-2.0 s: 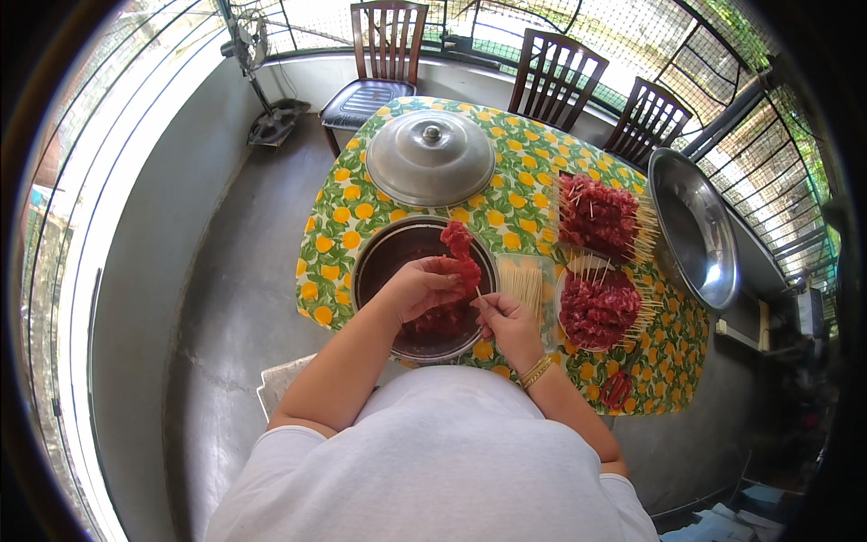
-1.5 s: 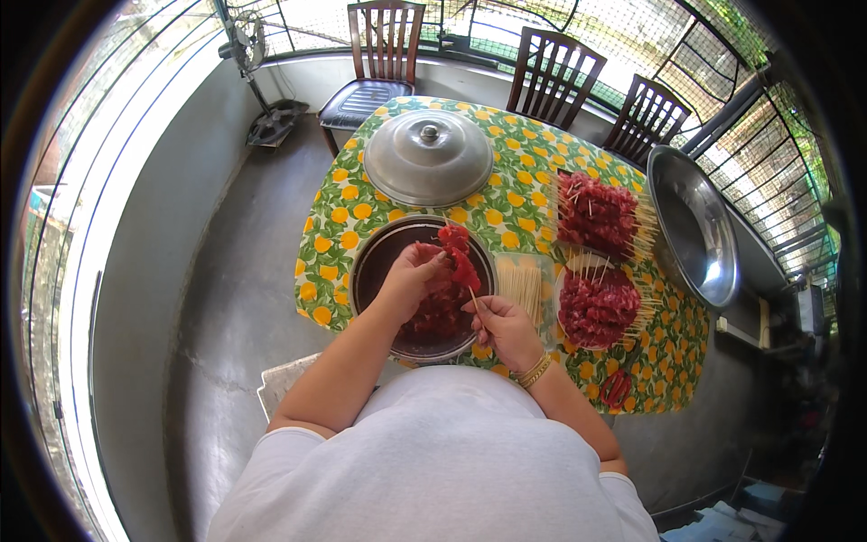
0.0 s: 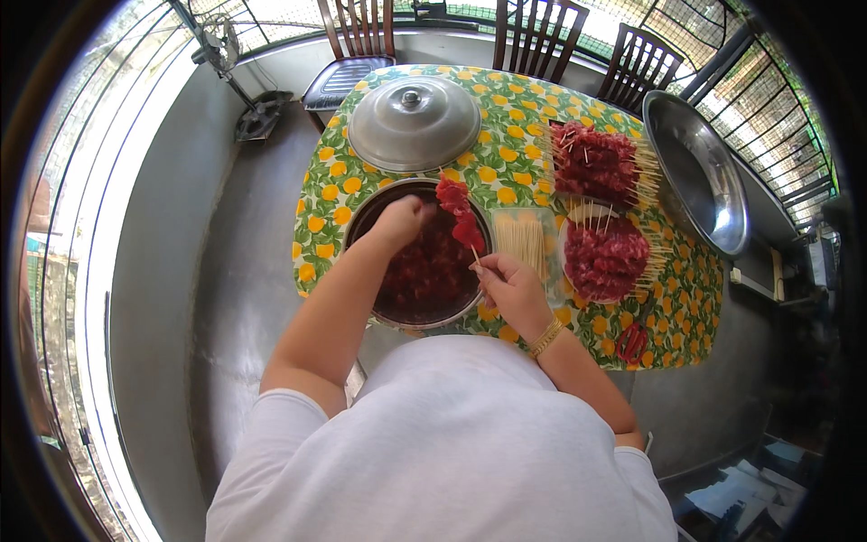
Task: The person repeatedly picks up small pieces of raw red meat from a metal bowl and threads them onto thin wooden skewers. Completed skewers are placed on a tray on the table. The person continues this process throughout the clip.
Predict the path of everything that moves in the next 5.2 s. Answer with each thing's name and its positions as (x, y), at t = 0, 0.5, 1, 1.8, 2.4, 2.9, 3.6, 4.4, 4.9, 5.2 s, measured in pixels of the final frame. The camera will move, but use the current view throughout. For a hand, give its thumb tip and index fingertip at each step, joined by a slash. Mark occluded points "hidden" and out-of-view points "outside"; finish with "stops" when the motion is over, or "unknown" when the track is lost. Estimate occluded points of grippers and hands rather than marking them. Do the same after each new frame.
wooden skewer loaded with red meat: (463, 224) (475, 231) (445, 252) (446, 244) (443, 244) (442, 245) (440, 249) (441, 239) (436, 229) (514, 223)
piece of raw red meat: hidden hidden (415, 216) (416, 205) (415, 206) (417, 211) (416, 219) (416, 205) (414, 196) (503, 194)
left hand: (436, 215)/(430, 213) (418, 246)/(417, 249) (410, 207)/(416, 206) (416, 193)/(420, 197) (414, 195)/(419, 200) (412, 196)/(412, 201) (416, 204)/(413, 209) (409, 192)/(420, 195) (445, 227)/(439, 208) (426, 244)/(422, 250)
right hand: (479, 270)/(474, 270) (492, 280)/(484, 279) (476, 298)/(475, 297) (479, 293)/(480, 292) (476, 293)/(477, 290) (478, 295)/(479, 289) (476, 299)/(476, 295) (474, 286)/(472, 282) (463, 277)/(462, 275) (531, 273)/(531, 269)

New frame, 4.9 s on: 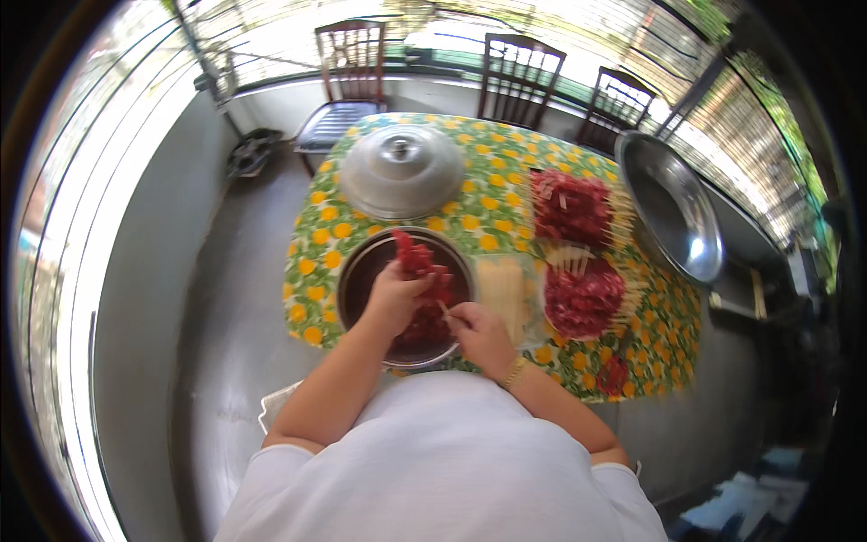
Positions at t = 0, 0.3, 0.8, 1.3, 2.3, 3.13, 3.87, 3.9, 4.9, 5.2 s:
wooden skewer loaded with red meat: (424, 275) (496, 268) (591, 270) (592, 274) (579, 277) hidden hidden hidden hidden hidden
thin wooden skewer: hidden hidden hidden hidden hidden hidden (448, 288) (446, 288) (437, 284) (545, 302)
piece of raw red meat: (404, 244) (486, 242) hidden hidden hidden hidden hidden hidden hidden hidden
piece of raw red meat: hidden hidden hidden hidden hidden hidden (401, 284) (401, 282) (396, 262) (388, 283)
left hand: (432, 273)/(427, 255) (414, 289)/(409, 294) (427, 312)/(421, 295) (415, 310)/(411, 283) (416, 299)/(406, 273) (431, 306)/(436, 298) (407, 281)/(401, 283) (407, 280)/(401, 283) (395, 257)/(399, 255) (385, 280)/(387, 272)
right hand: (449, 319)/(448, 317) (512, 314)/(512, 311) (630, 268)/(626, 270) (630, 275)/(623, 275) (617, 260)/(616, 258) (499, 294)/(504, 296) (476, 312)/(470, 306) (473, 312)/(467, 306) (465, 306)/(461, 302) (554, 325)/(554, 319)

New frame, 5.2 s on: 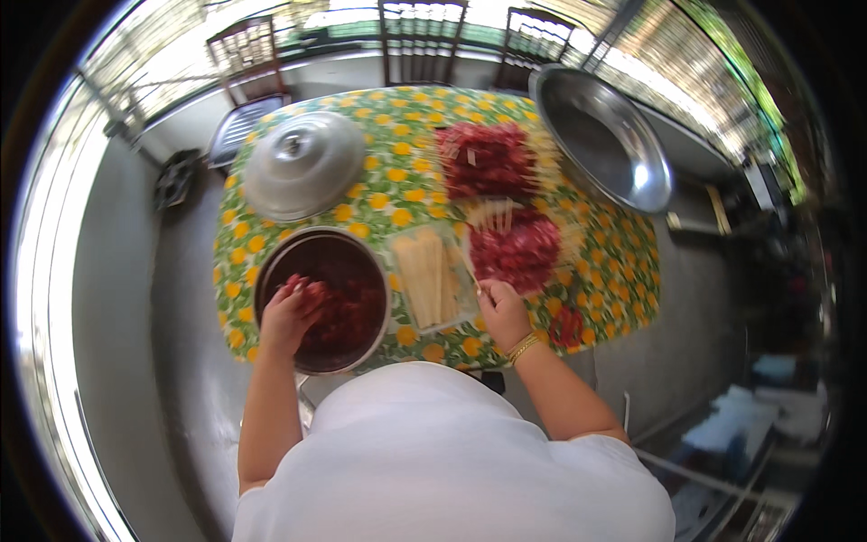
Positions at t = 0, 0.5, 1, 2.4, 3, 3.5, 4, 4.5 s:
thin wooden skewer: (469, 271) (501, 327) hidden hidden hidden hidden hidden hidden
thin wooden skewer: hidden hidden hidden hidden hidden (406, 270) (346, 290) (343, 293)
piece of raw red meat: (303, 290) (314, 286) (324, 282) (314, 286) (316, 284) (323, 282) (315, 268) (313, 265)
left hand: (299, 288)/(301, 278) (311, 281)/(313, 273) (317, 276)/(321, 274) (301, 280)/(308, 277) (303, 278)/(311, 275) (312, 275)/(318, 273) (301, 259)/(312, 262) (300, 260)/(307, 258)
right hand: (482, 293)/(482, 286) (507, 348)/(510, 341) (431, 290)/(437, 290) (510, 349)/(516, 349) (434, 294)/(437, 295) (410, 280)/(402, 271) (391, 320)/(375, 305) (391, 323)/(376, 309)

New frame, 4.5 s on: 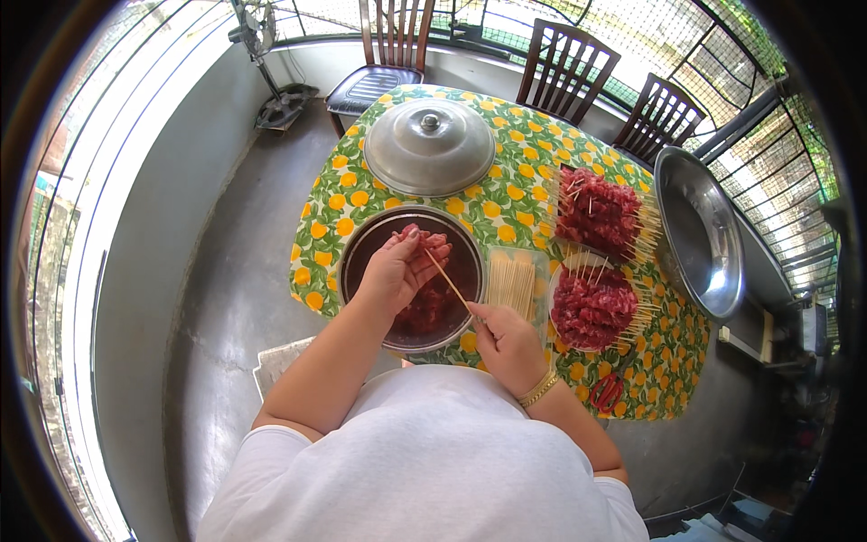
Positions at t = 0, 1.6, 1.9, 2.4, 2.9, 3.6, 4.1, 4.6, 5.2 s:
piece of raw red meat: (424, 243) (428, 254) (431, 256) (440, 262) (427, 258) (431, 262) (426, 258) (421, 254) (445, 271)
left hand: (414, 232)/(421, 233) (414, 233)/(431, 239) (416, 238)/(428, 242) (424, 244)/(437, 249) (413, 234)/(422, 238) (417, 243)/(422, 244) (411, 228)/(426, 236) (403, 230)/(419, 234) (437, 246)/(449, 255)
right hand: (482, 326)/(474, 308) (470, 325)/(469, 321) (468, 324)/(470, 321) (462, 319)/(458, 318) (457, 319)/(458, 317) (454, 319)/(451, 317) (454, 318)/(453, 317) (447, 320)/(448, 322) (455, 310)/(449, 316)

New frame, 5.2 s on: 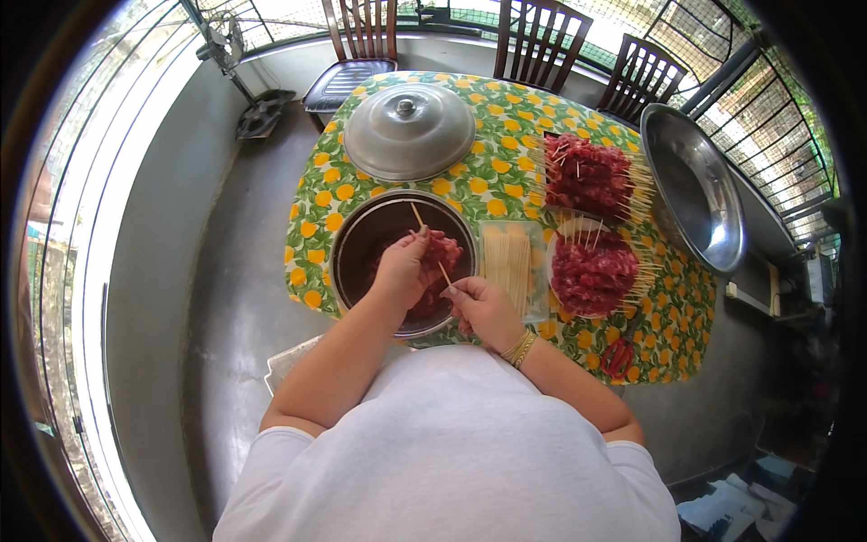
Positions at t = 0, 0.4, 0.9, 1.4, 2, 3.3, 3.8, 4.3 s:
thin wooden skewer: (436, 256) (456, 251) (448, 256) (437, 263) (432, 273) (439, 272) (437, 264) (438, 263)
piece of raw red meat: (436, 252) (456, 250) (448, 256) (437, 263) (432, 275) (439, 272) stops
piece of raw red meat: hidden hidden hidden (394, 244) (402, 230) (414, 233) (402, 214) (406, 210)
left hand: (424, 228)/(438, 235) (417, 272)/(428, 270) (400, 268)/(408, 266) (394, 224)/(397, 227) (394, 220)/(401, 219) (407, 221)/(415, 222) (394, 206)/(403, 207) (398, 200)/(410, 203)
right hand: (451, 290)/(445, 297) (472, 285)/(466, 295) (469, 287)/(458, 297) (462, 302)/(455, 307) (461, 306)/(465, 308) (465, 302)/(467, 302) stops

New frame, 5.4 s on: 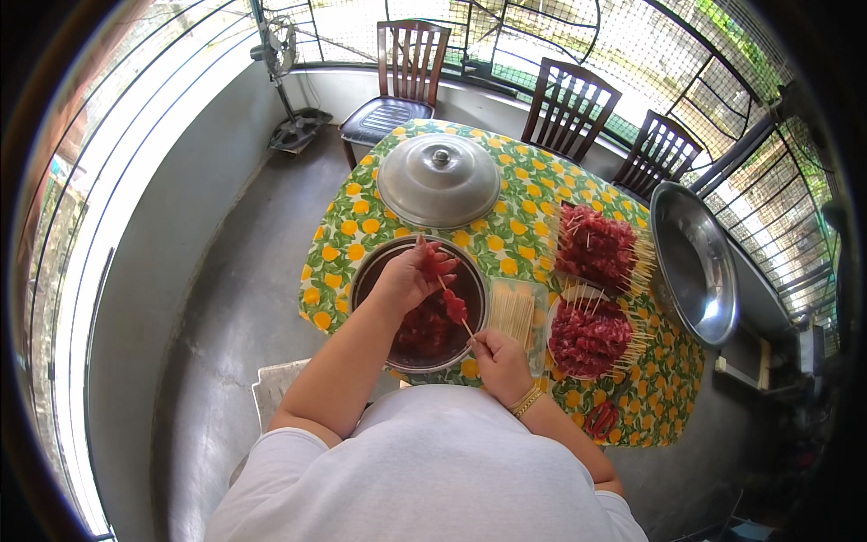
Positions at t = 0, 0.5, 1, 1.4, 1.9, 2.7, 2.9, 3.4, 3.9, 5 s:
thin wooden skewer: (454, 305) (455, 305) (454, 306) (450, 306) (451, 310) (443, 293) (445, 297) (471, 292) (472, 295) (448, 309)
piece of raw red meat: (455, 306) (456, 306) (454, 306) (450, 306) (451, 310) (464, 304) (467, 303) (474, 300) (475, 304) (453, 318)
piece of raw red meat: (435, 263) (442, 267) (450, 272) (442, 271) (446, 281) (438, 274) (441, 280) (466, 277) (468, 282) (441, 297)
piece of raw red meat: hidden hidden hidden hidden hidden hidden hidden hidden (421, 296) (423, 266)
left hand: (423, 240)/(436, 245) (425, 243)/(435, 250) (430, 247)/(439, 254) (428, 247)/(437, 252) (433, 260)/(439, 262) (422, 242)/(435, 263) (429, 249)/(441, 271) (448, 316)/(450, 309) (429, 292)/(429, 288) (422, 263)/(422, 256)
right hand: (474, 342)/(476, 342) (476, 343)/(476, 341) (471, 342)/(471, 341) (466, 344)/(464, 345) (464, 345)/(461, 347) (455, 333)/(459, 332) (453, 333)/(452, 338) (485, 325)/(475, 332) (485, 331)/(476, 337) (469, 346)/(464, 351)

